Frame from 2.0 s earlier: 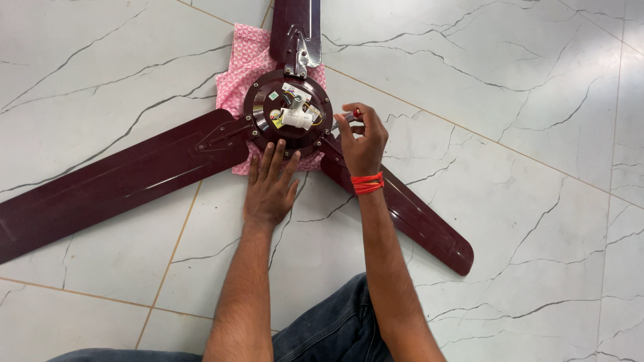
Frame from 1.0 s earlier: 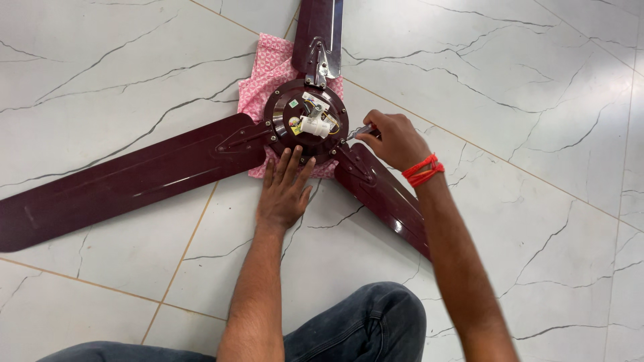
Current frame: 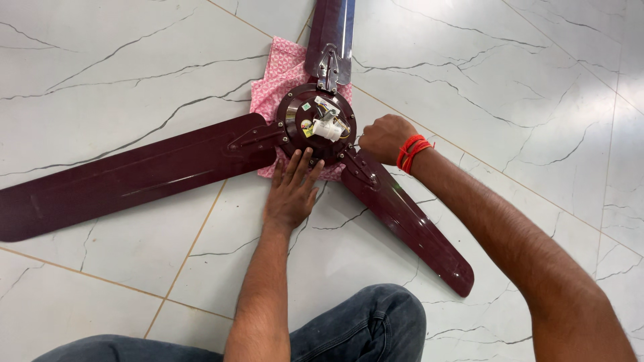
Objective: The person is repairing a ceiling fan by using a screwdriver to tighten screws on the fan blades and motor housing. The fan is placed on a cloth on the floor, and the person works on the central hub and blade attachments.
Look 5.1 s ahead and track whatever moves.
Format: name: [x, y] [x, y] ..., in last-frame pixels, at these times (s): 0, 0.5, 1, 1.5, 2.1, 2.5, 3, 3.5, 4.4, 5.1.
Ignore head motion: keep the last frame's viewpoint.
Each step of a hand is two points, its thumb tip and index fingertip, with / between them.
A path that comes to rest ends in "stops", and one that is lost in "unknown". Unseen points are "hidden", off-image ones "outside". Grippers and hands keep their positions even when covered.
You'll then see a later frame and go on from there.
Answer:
clear-handled screwdriver with red cap: [357, 143] [356, 146] hidden hidden hidden hidden [374, 144] [368, 160] [366, 159] [361, 154]
right hand: [375, 144]/[381, 149] [360, 146]/[369, 139] [367, 143]/[371, 135] [356, 142]/[375, 149] [360, 143]/[373, 150] [355, 142]/[368, 151] [371, 145]/[375, 143] [367, 161]/[371, 157] [360, 157]/[376, 148] [354, 151]/[367, 146]

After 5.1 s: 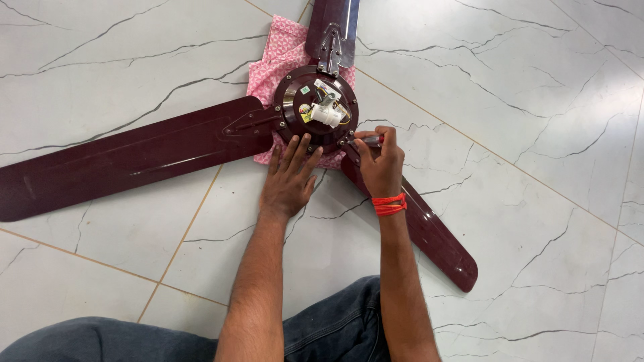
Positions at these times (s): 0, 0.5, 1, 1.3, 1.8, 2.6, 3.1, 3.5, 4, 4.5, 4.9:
clear-handled screwdriver with red cap: [366, 141] [364, 135] [365, 135] [339, 154] [310, 151] [304, 125] [304, 127] [303, 125] [299, 116] stops
left hand: [316, 179]/[321, 149] [314, 179]/[321, 148] [315, 179]/[320, 148] [315, 175]/[314, 144] [315, 149]/[311, 136] [305, 130]/[304, 115] [304, 132]/[304, 117] [302, 127]/[307, 105] [298, 120]/[301, 98] [296, 120]/[298, 102] [297, 123]/[301, 104]
right hand: [359, 138]/[373, 132] [350, 128]/[371, 139] [349, 129]/[361, 134] [328, 149]/[333, 145] [314, 168]/[320, 166] [304, 176]/[307, 180] [307, 179]/[309, 183] [302, 179]/[305, 182] stops

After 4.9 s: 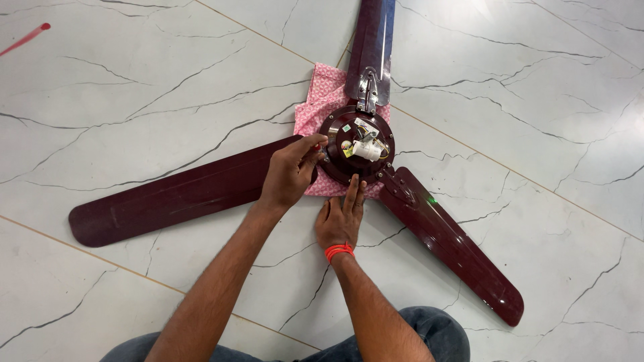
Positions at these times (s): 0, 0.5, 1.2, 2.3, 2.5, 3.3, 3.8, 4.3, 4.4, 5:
left hand: [321, 153]/[324, 136] [320, 154]/[326, 142] [322, 157]/[331, 132] [330, 155]/[328, 146] [328, 154]/[333, 146] [335, 157]/[331, 149] [333, 159]/[327, 144] [325, 151]/[329, 137] [331, 155]/[337, 141] [344, 150]/[349, 138]

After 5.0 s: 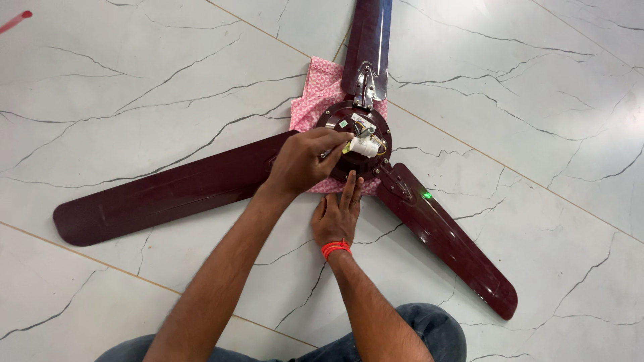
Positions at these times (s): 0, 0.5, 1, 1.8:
left hand: [344, 148]/[349, 136] [324, 129]/[327, 116] [332, 140]/[337, 126] [338, 147]/[342, 137]

